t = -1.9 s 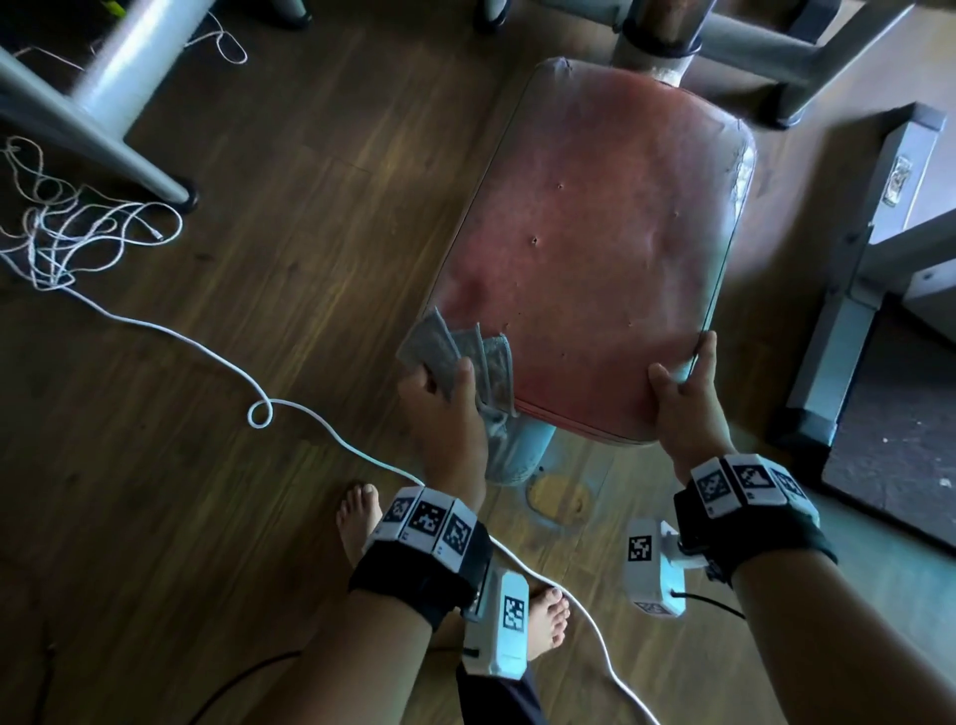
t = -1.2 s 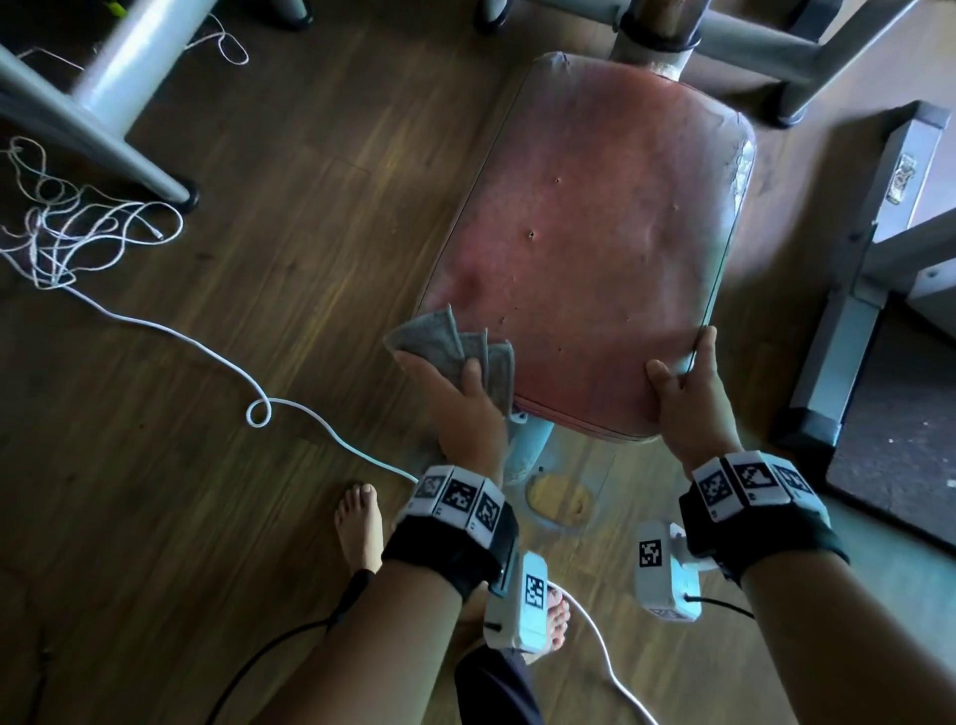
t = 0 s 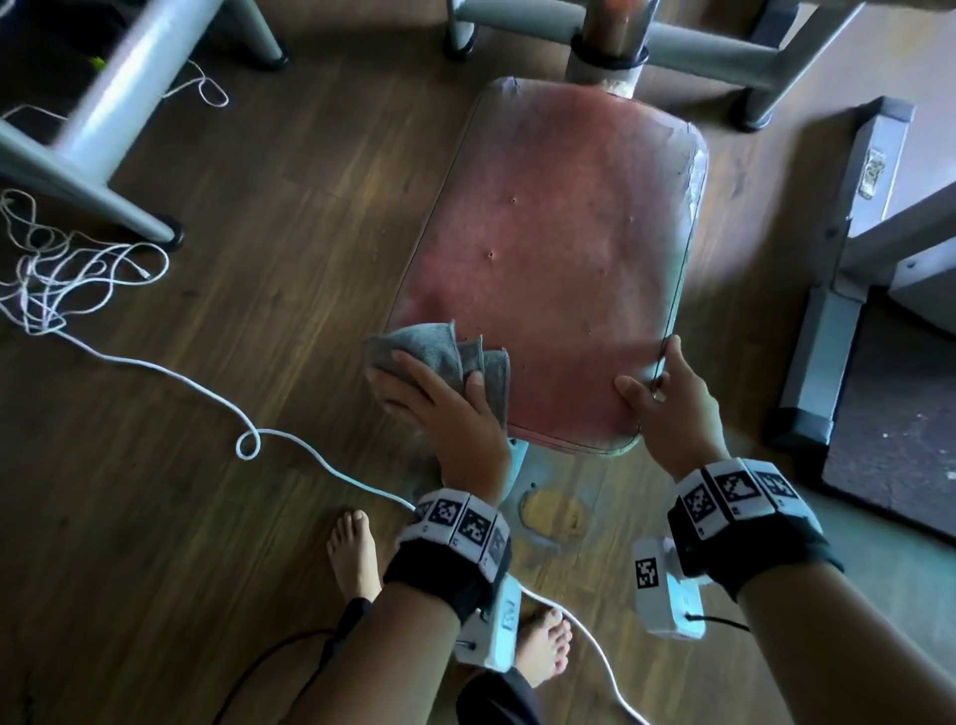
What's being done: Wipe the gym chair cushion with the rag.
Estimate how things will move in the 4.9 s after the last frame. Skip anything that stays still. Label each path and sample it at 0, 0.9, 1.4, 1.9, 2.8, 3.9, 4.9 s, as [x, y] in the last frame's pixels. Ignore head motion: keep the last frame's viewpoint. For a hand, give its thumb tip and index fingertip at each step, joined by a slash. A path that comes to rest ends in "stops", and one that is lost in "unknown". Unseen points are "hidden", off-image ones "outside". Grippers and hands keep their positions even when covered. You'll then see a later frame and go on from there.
gray rag: [444, 360] [560, 357] [570, 415] [574, 430] [629, 371] [616, 406] [673, 237]
left hand: [477, 368]/[403, 354] [424, 297]/[422, 247] [422, 320]/[417, 252] [422, 318]/[416, 254] [497, 304]/[428, 217] [494, 307]/[426, 215] [496, 307]/[429, 206]
right hand: [620, 375]/[656, 338] [490, 354]/[523, 304] [566, 416]/[606, 395] [586, 425]/[665, 457] [632, 329]/[684, 302] [609, 395]/[669, 364] [665, 212]/[692, 196]

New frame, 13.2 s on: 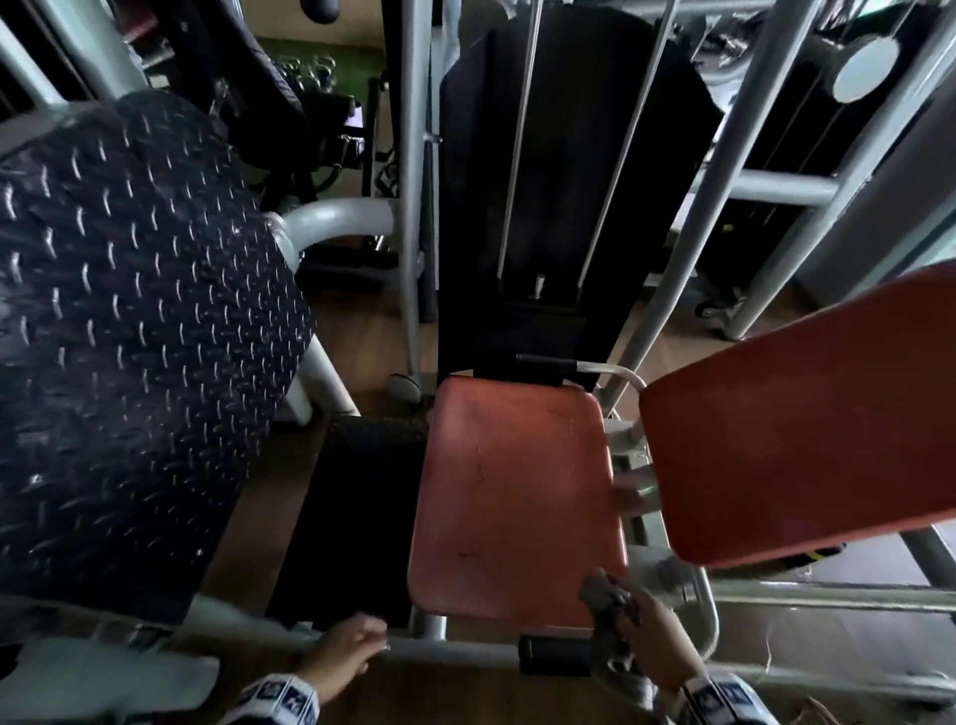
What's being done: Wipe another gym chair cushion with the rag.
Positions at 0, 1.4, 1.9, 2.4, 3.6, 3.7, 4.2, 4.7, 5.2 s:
gray rag: [609, 620] [549, 573] [542, 507] [569, 466] [516, 583] [513, 581] [503, 576] [500, 577] [482, 578]
left hand: [384, 643]/[387, 638] [478, 610]/[412, 525] [479, 605]/[410, 524] [479, 606]/[414, 522] [432, 563]/[410, 534] [422, 569]/[410, 540] [416, 573]/[409, 540] [412, 578]/[410, 542] [410, 580]/[409, 545]
right hand: [619, 620]/[599, 573] [546, 615]/[521, 580] [529, 528]/[516, 495] [554, 474]/[560, 446] [526, 604]/[504, 578] [527, 602]/[499, 573] [511, 584]/[491, 561] [511, 591]/[489, 560] [493, 588]/[471, 563]

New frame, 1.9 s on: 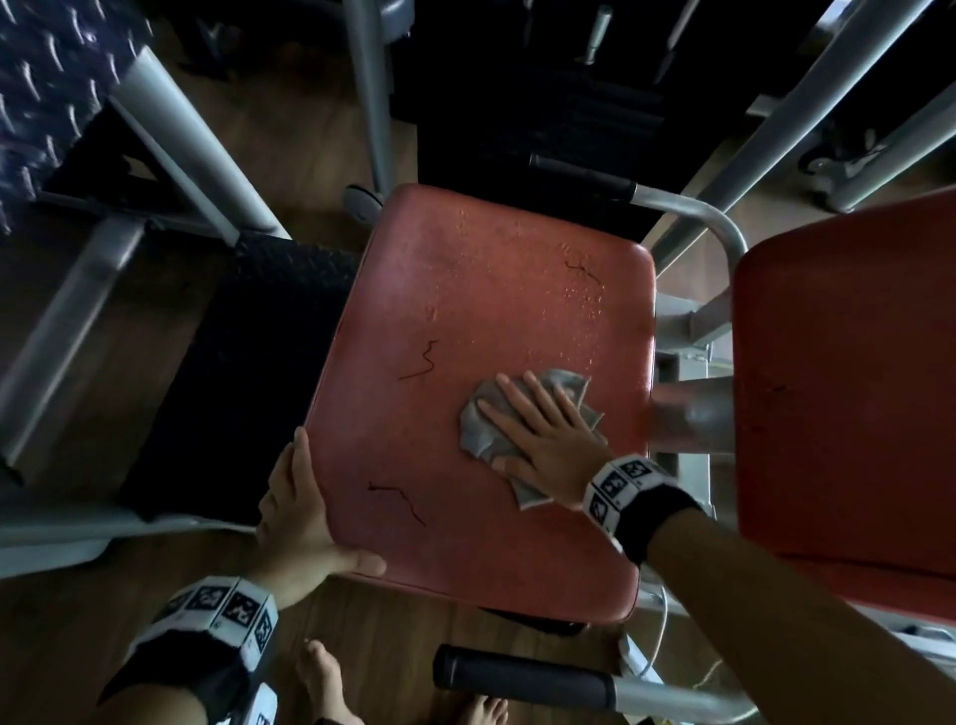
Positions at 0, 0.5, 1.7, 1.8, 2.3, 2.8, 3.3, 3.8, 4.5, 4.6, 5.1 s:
gray rag: [526, 426] [584, 362] [458, 543] [454, 538] [437, 529] [432, 528] [400, 529] [444, 529] [353, 479] [349, 463] [419, 416]
left hand: [388, 571]/[288, 427] [387, 573]/[297, 424] [317, 494]/[290, 440] [300, 502]/[289, 451] [292, 504]/[289, 450] [285, 510]/[290, 454] [283, 512]/[288, 458] [268, 517]/[281, 467] [255, 503]/[276, 477] [254, 502]/[277, 479] [352, 466]/[305, 425]
right hand: [496, 457]/[486, 398] [557, 371]/[576, 326] [466, 580]/[441, 530] [471, 575]/[433, 521] [448, 546]/[423, 501] [447, 554]/[419, 500] [415, 551]/[387, 500] [474, 589]/[414, 506] [326, 529]/[308, 468] [319, 507]/[307, 447] [382, 434]/[394, 377]

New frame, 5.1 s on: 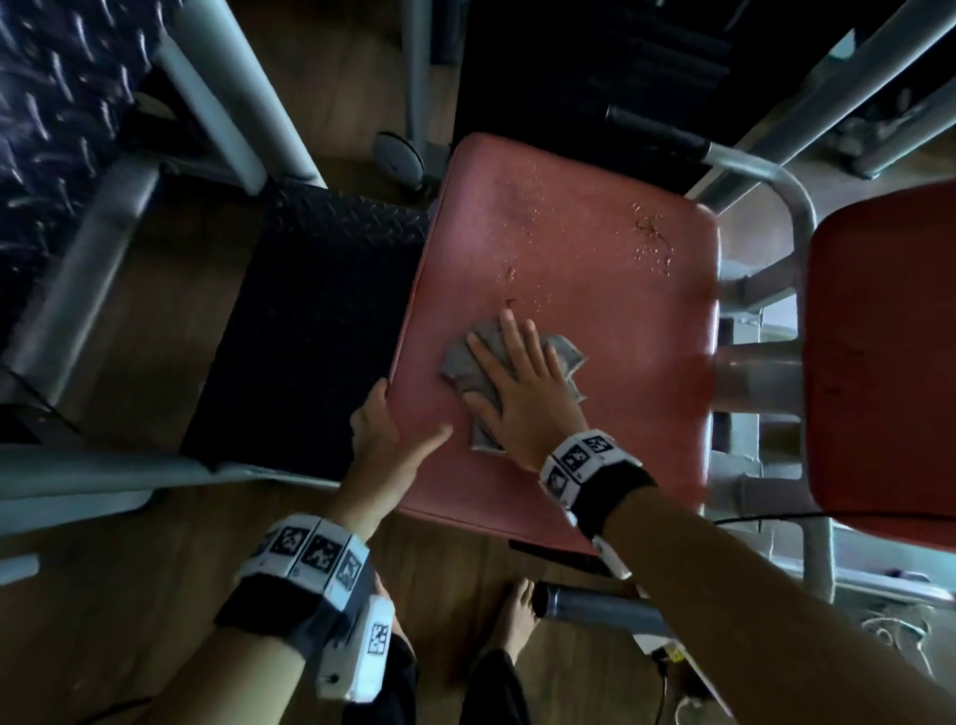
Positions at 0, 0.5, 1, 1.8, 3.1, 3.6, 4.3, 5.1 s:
gray rag: [505, 374] [553, 388] [531, 389] [529, 353] [531, 333] [497, 159] [521, 373] [479, 331]
left hand: [452, 421]/[388, 381] [488, 475]/[382, 367] [490, 475]/[383, 362] [492, 470]/[380, 358] [493, 463]/[374, 358] [489, 462]/[373, 357] [490, 467]/[377, 360] [489, 461]/[366, 357]
right hand: [469, 392]/[477, 336] [529, 408]/[526, 359] [515, 400]/[507, 349] [511, 359]/[515, 312] [508, 376]/[485, 323] [468, 161]/[475, 125] [506, 421]/[476, 369] [461, 381]/[431, 324]

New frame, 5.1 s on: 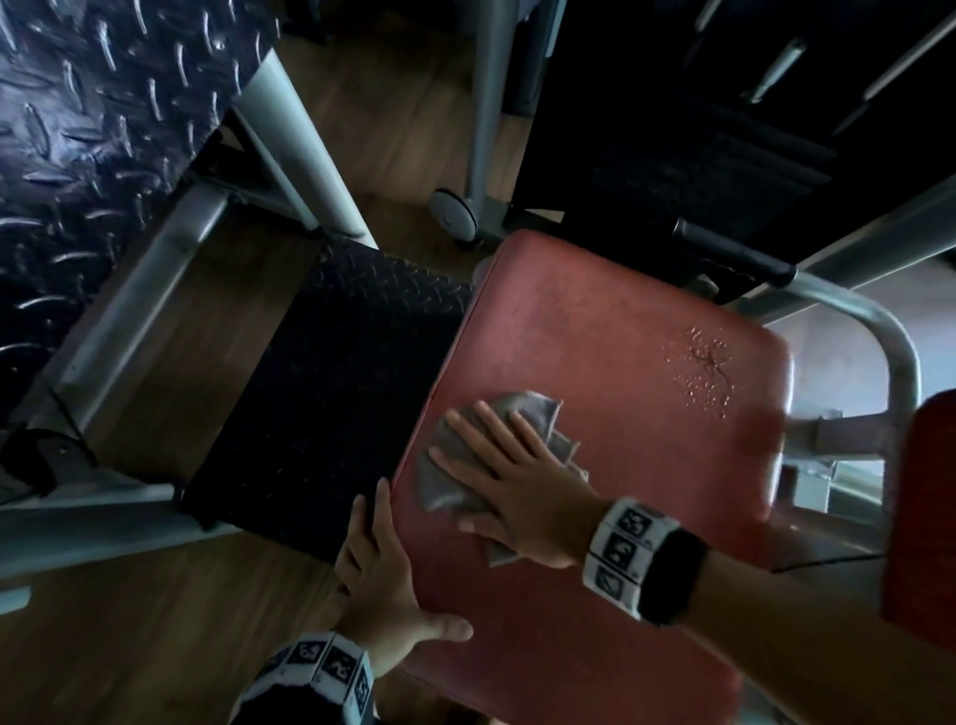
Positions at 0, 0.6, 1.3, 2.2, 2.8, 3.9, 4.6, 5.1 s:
gray rag: [493, 460] [569, 287] [490, 400] [478, 490] [534, 280] [648, 593] [691, 634] [696, 629]
left hand: [478, 623]/[362, 480] [476, 623]/[367, 478] [477, 625]/[369, 478] [476, 624]/[366, 478] [476, 622]/[362, 480] [478, 642]/[399, 484] [538, 626]/[453, 453] [542, 628]/[457, 452]
right hand: [464, 517]/[441, 445] [528, 305]/[545, 246] [568, 405]/[555, 392] [494, 515]/[467, 469] [532, 300]/[539, 242] [616, 618]/[684, 561] [680, 664]/[751, 653] [680, 636]/[758, 650]

